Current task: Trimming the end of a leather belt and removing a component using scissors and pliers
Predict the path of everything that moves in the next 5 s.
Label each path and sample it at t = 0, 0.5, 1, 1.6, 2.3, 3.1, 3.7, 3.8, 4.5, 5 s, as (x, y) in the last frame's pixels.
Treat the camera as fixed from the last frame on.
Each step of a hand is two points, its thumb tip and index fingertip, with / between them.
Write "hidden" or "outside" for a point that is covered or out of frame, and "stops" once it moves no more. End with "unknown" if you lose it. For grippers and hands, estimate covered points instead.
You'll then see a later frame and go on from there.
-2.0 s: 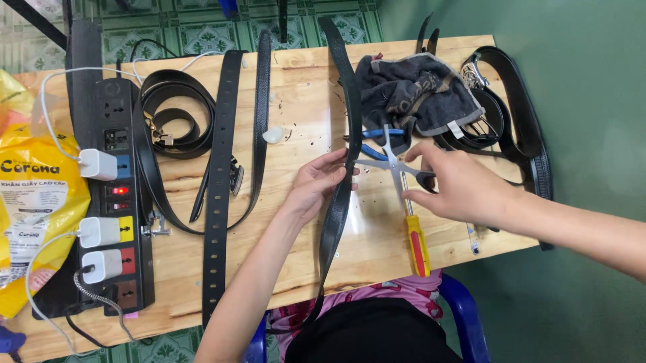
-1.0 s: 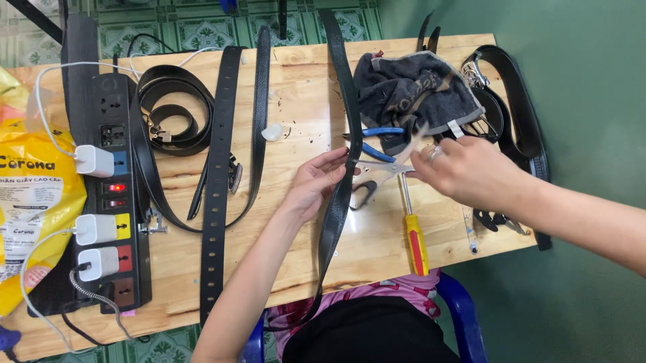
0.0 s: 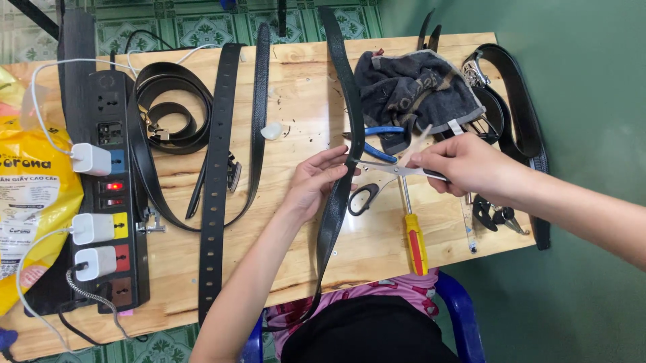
black leather belt strap: (350, 168) (354, 170) (336, 162) (340, 159) (342, 156) (345, 154) (349, 153) (349, 154) (365, 147) (361, 146)
black-handled scissors: (399, 170) (403, 179) (442, 164) (465, 141) (453, 115) stops
blue-handled cutting pliers: (369, 140) (369, 140) (369, 140) (369, 140) (369, 140) (372, 140) (401, 139) (396, 156) (384, 162) (377, 162)
left hand: (348, 169)/(347, 149) (353, 165)/(358, 154) (331, 154)/(333, 140) (337, 154)/(337, 139) (335, 153)/(335, 137) (345, 161)/(336, 135) (356, 170)/(353, 154) (357, 169)/(355, 160) (359, 158)/(364, 151) (356, 156)/(363, 148)
right hand: (417, 158)/(409, 175) (420, 183)/(415, 182) (460, 165)/(456, 166) (477, 145)/(484, 143) (466, 110)/(470, 112) (384, 149)/(399, 136) (412, 148)/(409, 113) (406, 165)/(399, 129) (385, 167)/(391, 136) (379, 162)/(385, 137)

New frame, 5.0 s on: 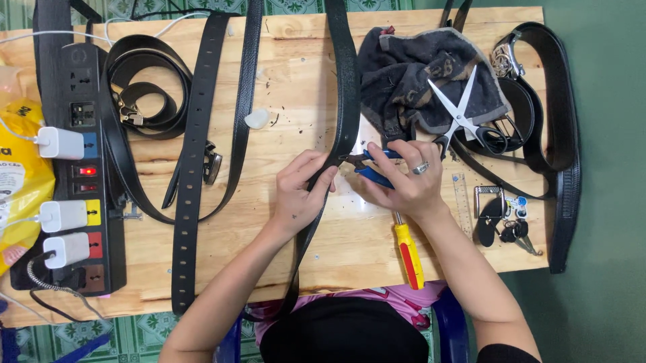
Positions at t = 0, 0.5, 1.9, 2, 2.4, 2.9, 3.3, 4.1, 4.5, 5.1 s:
right hand: (361, 173)/(369, 145) (356, 171)/(364, 145) (355, 169)/(363, 142) (355, 170)/(363, 143) (354, 170)/(364, 142) (352, 171)/(363, 143) (354, 172)/(362, 143) (352, 171)/(360, 142) (348, 175)/(356, 147) (351, 174)/(359, 149)

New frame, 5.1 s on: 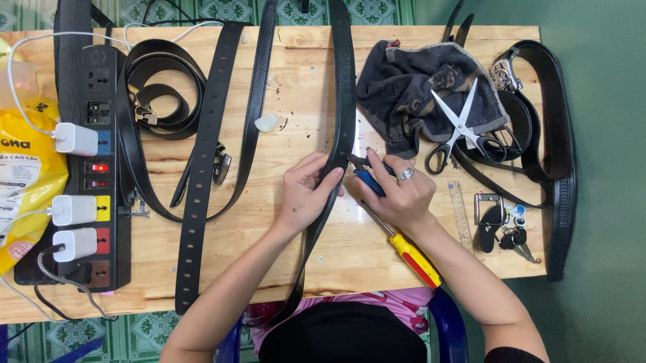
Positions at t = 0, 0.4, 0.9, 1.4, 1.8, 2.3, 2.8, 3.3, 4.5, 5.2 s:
black leather belt strap: (338, 160) (338, 160) (344, 159) (342, 162) (345, 162) (346, 162) (349, 163) (344, 161) (344, 161) (323, 161)
blue-handled cutting pliers: (367, 170) (378, 163) (373, 166) (370, 170) (375, 173) (373, 169) (383, 170) (373, 173) (379, 173) (382, 170)
left hand: (340, 168)/(344, 155) (340, 167)/(344, 152) (343, 169)/(347, 153) (341, 171)/(347, 153) (344, 174)/(350, 158) (343, 173)/(350, 158) (347, 177)/(352, 160) (344, 172)/(345, 157) (346, 171)/(350, 161) (337, 171)/(315, 135)
right hand: (358, 175)/(367, 152) (366, 170)/(381, 142) (364, 171)/(371, 148) (364, 175)/(367, 152) (364, 176)/(369, 150) (361, 173)/(369, 148) (370, 174)/(376, 150) (361, 174)/(369, 149) (365, 177)/(369, 153) (368, 173)/(374, 149)

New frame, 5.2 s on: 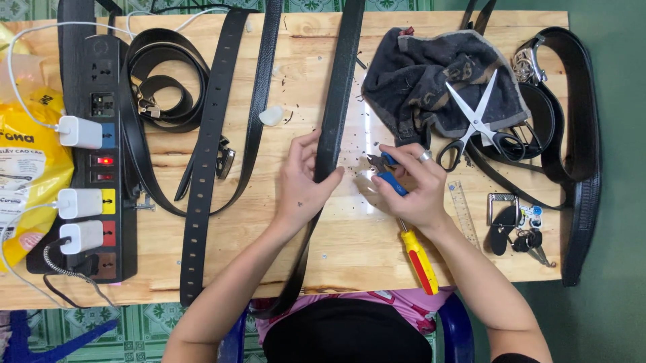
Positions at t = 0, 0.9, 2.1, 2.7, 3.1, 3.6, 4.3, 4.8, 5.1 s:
black leather belt strap: (327, 159) (350, 162) (352, 159) (350, 157) (353, 162) (346, 160) (349, 160) (350, 159) (343, 159)
blue-handled cutting pliers: (388, 170) (379, 185) (385, 176) (380, 176) (382, 179) (384, 169) (378, 172) (377, 173) (382, 174)
left hand: (341, 170)/(319, 132) (344, 166)/(351, 167) (342, 166)/(343, 172) (342, 165)/(343, 171) (343, 166)/(345, 167) (340, 162)/(345, 154) (344, 164)/(350, 154) (342, 163)/(351, 155) (335, 160)/(342, 153)
right hand: (373, 173)/(380, 148) (367, 200)/(362, 163) (372, 184)/(379, 153) (370, 183)/(373, 151) (370, 179)/(375, 156) (372, 172)/(383, 142) (361, 171)/(374, 142) (365, 173)/(372, 148) (367, 175)/(377, 146)

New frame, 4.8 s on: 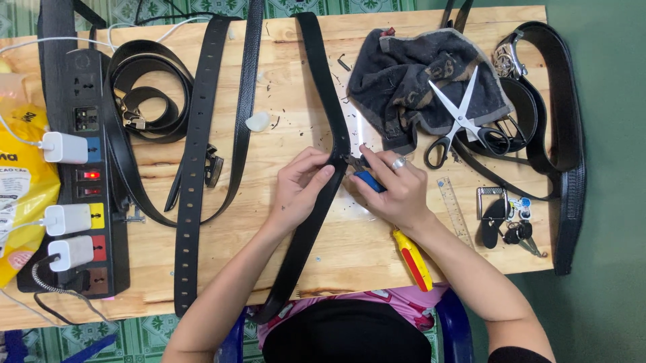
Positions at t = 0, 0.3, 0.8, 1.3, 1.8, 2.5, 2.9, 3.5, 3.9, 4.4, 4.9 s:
black leather belt strap: (339, 160) (331, 160) (335, 160) (315, 165) (315, 160) (312, 165) (314, 165) (321, 159) (319, 158) (317, 157) (317, 152)
black-handled scissors: (460, 119) (460, 119) (460, 119) (460, 119) (460, 119) (463, 120) (469, 116) (408, 164) (381, 165) (370, 165) (358, 171)
blue-handled cutting pliers: (365, 172) (370, 170) (370, 169) (375, 161) (376, 154) stops
left hand: (331, 164)/(339, 155) (324, 161)/(331, 155) (330, 162)/(334, 155) (317, 157)/(321, 156) (314, 156)/(321, 153) (312, 156)/(315, 156) (316, 162)/(320, 152) (315, 155)/(327, 147) (311, 153)/(321, 144) (317, 155)/(320, 141) (319, 153)/(317, 137)
right hand: (354, 173)/(360, 148) (356, 175)/(364, 146) (357, 172)/(366, 143) (357, 164)/(371, 138) (367, 158)/(382, 136) (462, 143)/(461, 111) (469, 135)/(470, 108) (422, 146)/(407, 138) (389, 167)/(377, 168) (380, 171)/(365, 166) (369, 175)/(359, 170)

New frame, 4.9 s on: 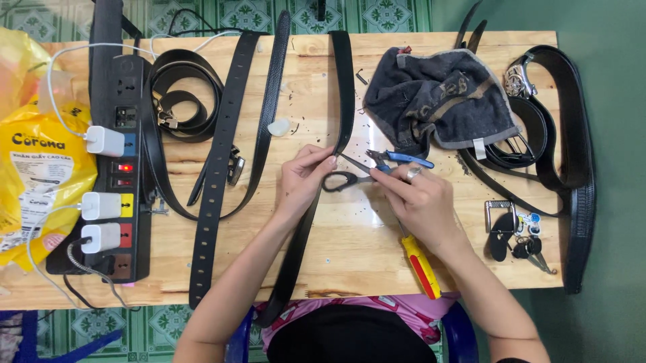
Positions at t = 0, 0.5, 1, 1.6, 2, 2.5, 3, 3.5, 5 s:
black leather belt strap: (333, 157) (328, 160) (322, 165) stops
black-handled scissors: (371, 174) (356, 169) (360, 173) (344, 178) (352, 175) (360, 170) (364, 170) (363, 178) (360, 168)
left hand: (335, 158)/(334, 143) (329, 158)/(329, 145) (323, 157)/(325, 147) stops
right hand: (382, 179)/(373, 174) (375, 168)/(374, 171) (365, 173)/(361, 176) (382, 190)/(367, 185) (368, 192)/(369, 181) (406, 185)/(383, 160) (385, 181)/(387, 200) (385, 187)/(391, 178) (396, 163)/(387, 157)

